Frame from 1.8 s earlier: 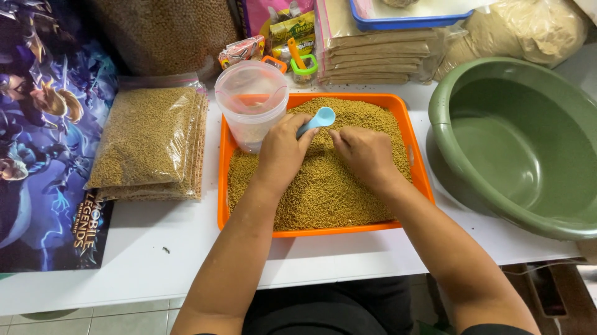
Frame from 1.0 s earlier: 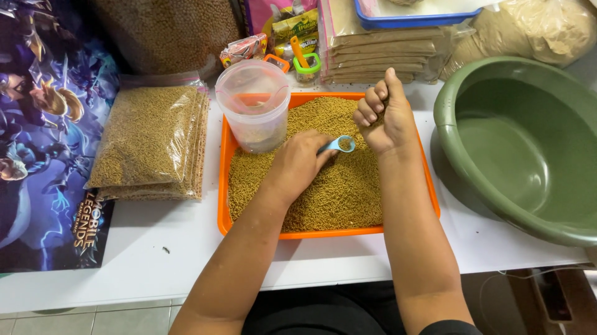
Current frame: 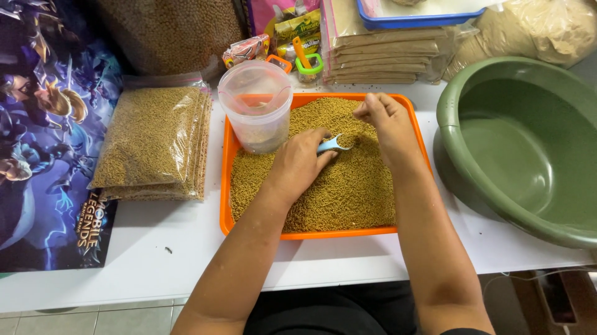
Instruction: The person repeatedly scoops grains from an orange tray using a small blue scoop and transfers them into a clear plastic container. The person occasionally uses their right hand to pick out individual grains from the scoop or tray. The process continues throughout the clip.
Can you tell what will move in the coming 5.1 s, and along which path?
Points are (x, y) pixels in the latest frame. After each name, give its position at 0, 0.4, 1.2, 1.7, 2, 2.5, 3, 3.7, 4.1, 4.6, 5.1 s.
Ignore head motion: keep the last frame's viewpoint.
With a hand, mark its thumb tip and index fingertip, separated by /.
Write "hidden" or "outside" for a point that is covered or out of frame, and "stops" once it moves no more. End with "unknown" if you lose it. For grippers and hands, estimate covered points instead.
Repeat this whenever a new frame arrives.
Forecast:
small blue scoop: (334, 143) (324, 146) (334, 138) (334, 138) (334, 139) (332, 134) (231, 66) (265, 66) (312, 103) (321, 110) (317, 125)
left hand: (330, 154)/(329, 138) (328, 152)/(326, 142) (330, 148)/(324, 141) (328, 148)/(323, 140) (329, 149)/(323, 141) (326, 145)/(326, 136) (218, 83)/(219, 70) (250, 87)/(245, 72) (300, 118)/(299, 105) (308, 126)/(306, 116) (309, 137)/(307, 129)
right hand: (370, 94)/(363, 108) (331, 130)/(342, 122) (361, 133)/(355, 131) (358, 134)/(351, 132) (359, 134)/(352, 133) (363, 129)/(356, 126) (351, 126)/(350, 125) (343, 131)/(346, 132) (307, 167)/(311, 154) (287, 174)/(298, 172) (342, 125)/(349, 152)

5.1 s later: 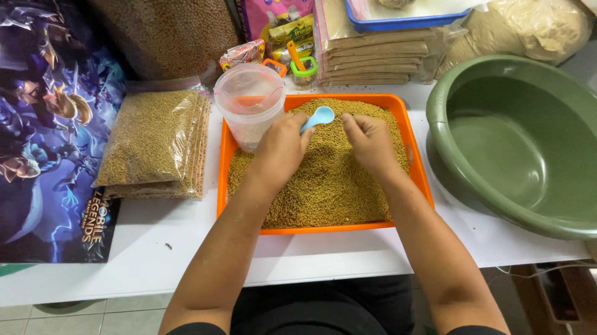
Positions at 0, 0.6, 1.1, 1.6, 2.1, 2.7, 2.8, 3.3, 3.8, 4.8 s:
small blue scoop: (319, 118) (334, 146) (332, 146) (332, 145) (328, 143) (325, 142) (326, 141) (326, 140) (322, 132) (282, 68)
left hand: (311, 130)/(309, 123) (326, 157)/(322, 148) (327, 155)/(321, 148) (326, 153)/(321, 147) (321, 152)/(317, 146) (320, 152)/(316, 144) (319, 152)/(314, 144) (321, 151)/(314, 145) (316, 138)/(317, 132) (274, 86)/(269, 72)
right hand: (343, 118)/(350, 144) (386, 68)/(381, 94) (385, 69)/(378, 96) (387, 70)/(377, 95) (349, 109)/(351, 111) (340, 125)/(347, 117) (344, 124)/(350, 119) (362, 125)/(363, 125) (365, 121)/(362, 124) (358, 123)/(358, 126)

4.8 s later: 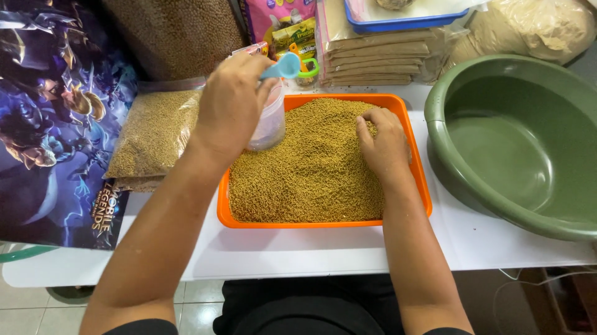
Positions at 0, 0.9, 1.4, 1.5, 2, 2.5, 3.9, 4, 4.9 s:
small blue scoop: (284, 67) (324, 125) (330, 138) (330, 140) (331, 138) (331, 139) (327, 140) (328, 140) (295, 98)
left hand: (276, 84)/(271, 71) (318, 136)/(318, 132) (321, 145)/(324, 138) (322, 147)/(325, 139) (324, 146)/(325, 138) (325, 146)/(326, 138) (320, 149)/(321, 141) (320, 148)/(321, 141) (290, 107)/(287, 100)
right hand: (359, 121)/(360, 124) (338, 126)/(350, 146) (380, 75)/(378, 101) (378, 71)/(375, 98) (377, 67)/(372, 95) (375, 72)/(368, 98) (345, 123)/(348, 118) (349, 122)/(352, 119) (357, 122)/(355, 126)

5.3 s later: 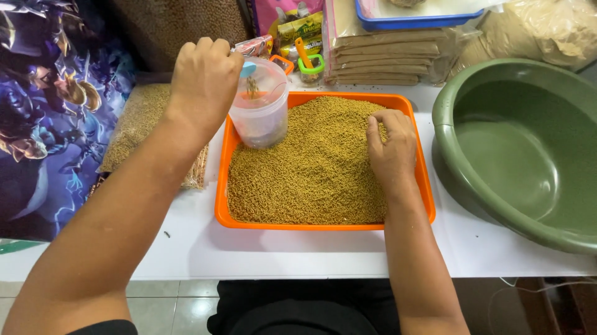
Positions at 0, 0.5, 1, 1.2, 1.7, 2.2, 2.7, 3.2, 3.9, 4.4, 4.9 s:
small blue scoop: (247, 69) (331, 90) (330, 120) (330, 121) (339, 134) (338, 133) (338, 132) (333, 130) (337, 135) (336, 136) (321, 139)
left hand: (223, 67)/(226, 73) (322, 100)/(319, 95) (325, 131)/(322, 126) (324, 132)/(323, 126) (331, 141)/(332, 135) (331, 139)/(332, 134) (332, 140)/(331, 134) (330, 140)/(329, 131) (331, 145)/(331, 136) (330, 145)/(330, 133) (327, 143)/(322, 136)
right hand: (372, 121)/(369, 124) (386, 121)/(381, 131) (340, 140)/(354, 146) (345, 133)/(358, 144) (389, 77)/(379, 95) (389, 65)/(376, 84) (377, 90)/(366, 109) (349, 131)/(361, 144) (394, 75)/(384, 93) (373, 87)/(364, 104) (327, 124)/(340, 116)

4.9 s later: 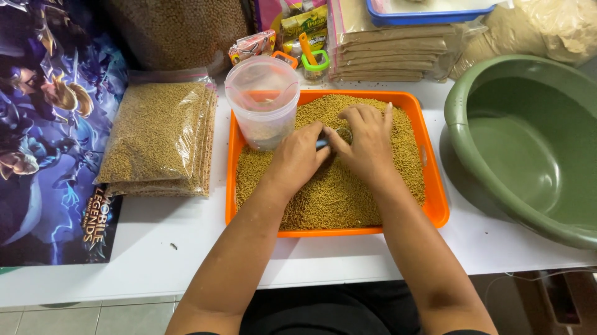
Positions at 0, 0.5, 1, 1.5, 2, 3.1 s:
small blue scoop: (322, 143) (335, 140) (334, 140) (334, 141) (332, 141) (284, 81)
left hand: (329, 148)/(323, 140) (331, 150)/(325, 142) (330, 151)/(323, 143) (332, 151)/(325, 142) (330, 152)/(324, 143) (286, 95)/(279, 88)
right hand: (328, 128)/(341, 119) (352, 124)/(354, 124) (353, 123)/(353, 121) (348, 123)/(351, 122) (345, 126)/(349, 125) (385, 103)/(375, 110)

